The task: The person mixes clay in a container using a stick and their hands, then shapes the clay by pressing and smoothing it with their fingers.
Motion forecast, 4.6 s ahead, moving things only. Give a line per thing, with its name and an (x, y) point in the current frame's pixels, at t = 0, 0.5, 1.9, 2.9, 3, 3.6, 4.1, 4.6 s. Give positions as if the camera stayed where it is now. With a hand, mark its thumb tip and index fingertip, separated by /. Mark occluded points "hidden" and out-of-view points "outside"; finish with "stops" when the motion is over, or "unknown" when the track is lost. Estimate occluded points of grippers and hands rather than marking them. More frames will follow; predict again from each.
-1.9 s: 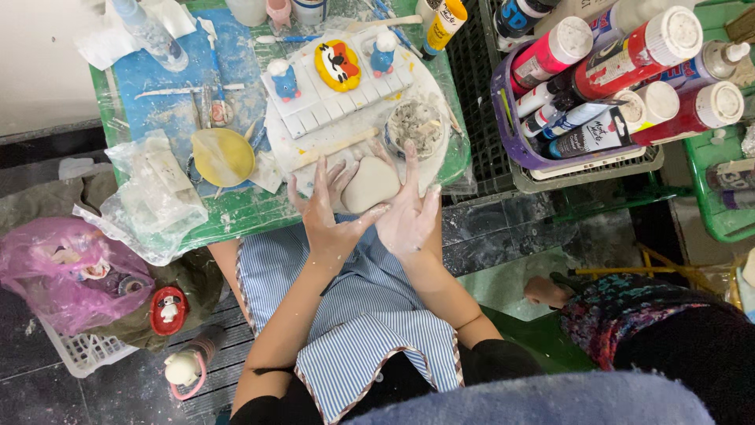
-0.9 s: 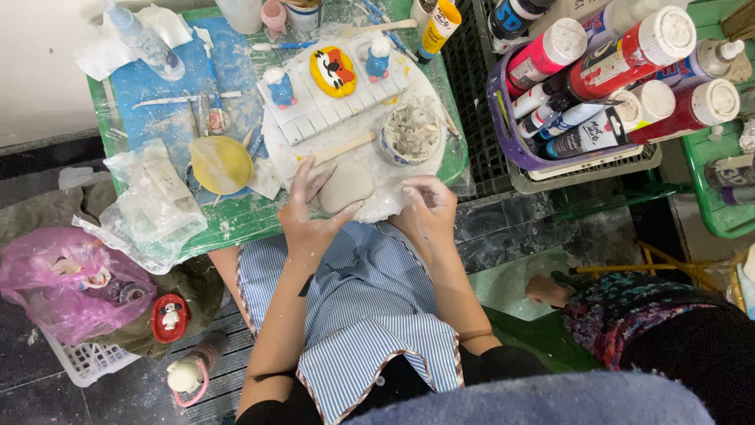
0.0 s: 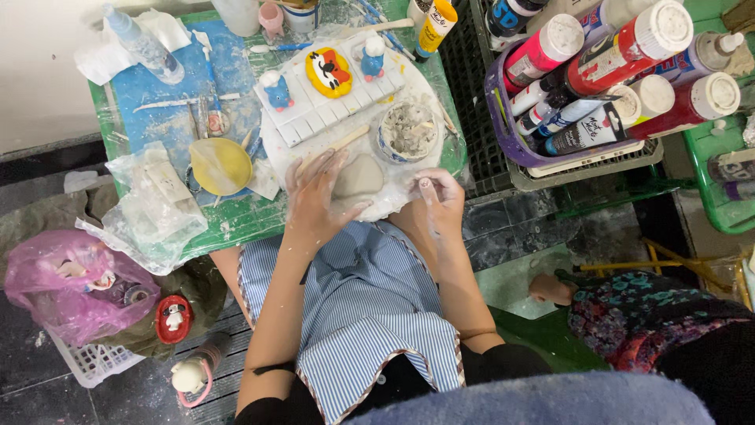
wooden mixing stick: (448, 120) (448, 120) (423, 130) stops
left hand: (367, 205)/(346, 154) (349, 202)/(339, 171) (342, 201)/(334, 177) (333, 198)/(327, 179) stops
right hand: (422, 180)/(419, 175) (444, 152)/(447, 146) (421, 114)/(412, 104) (416, 118)/(420, 107) (418, 113)/(428, 104) (431, 110)/(424, 100) (434, 116)/(430, 116) (428, 114)/(425, 110)

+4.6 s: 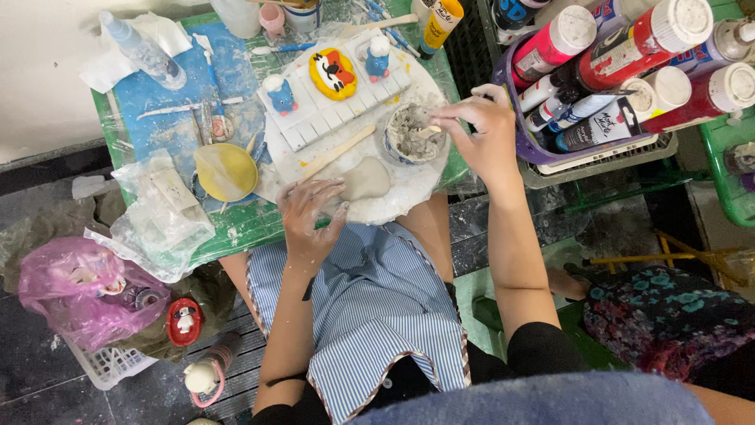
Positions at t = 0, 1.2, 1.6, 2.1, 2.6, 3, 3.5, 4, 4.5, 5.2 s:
round container of wet clay: (412, 135) (412, 135) (412, 135) (412, 135) (412, 135) (412, 135) (414, 136) (410, 145) stops
left hand: (346, 206)/(341, 190) (366, 164)/(367, 158) (404, 129)/(402, 120) (412, 128)/(411, 121) (405, 134)/(410, 121) (407, 170)/(367, 127) (415, 176)/(385, 123) (431, 177)/(375, 124) (426, 184)/(377, 129) (424, 184)/(374, 131)
right hand: (439, 118)/(436, 114) (451, 116)/(446, 119) (437, 120)/(440, 116) (438, 122)/(442, 114) (443, 123)/(446, 112) (433, 133)/(439, 109) (448, 127)/(436, 123) (453, 95)/(437, 108) (452, 111)/(438, 117) (453, 107)/(439, 114)

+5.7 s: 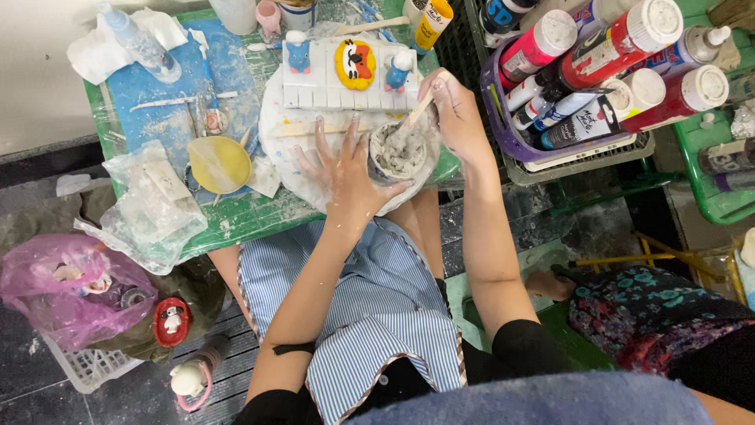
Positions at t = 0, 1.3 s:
wooden mixing stick: (415, 114) (428, 129)
right hand: (436, 80)/(423, 100) (445, 108)/(441, 116)

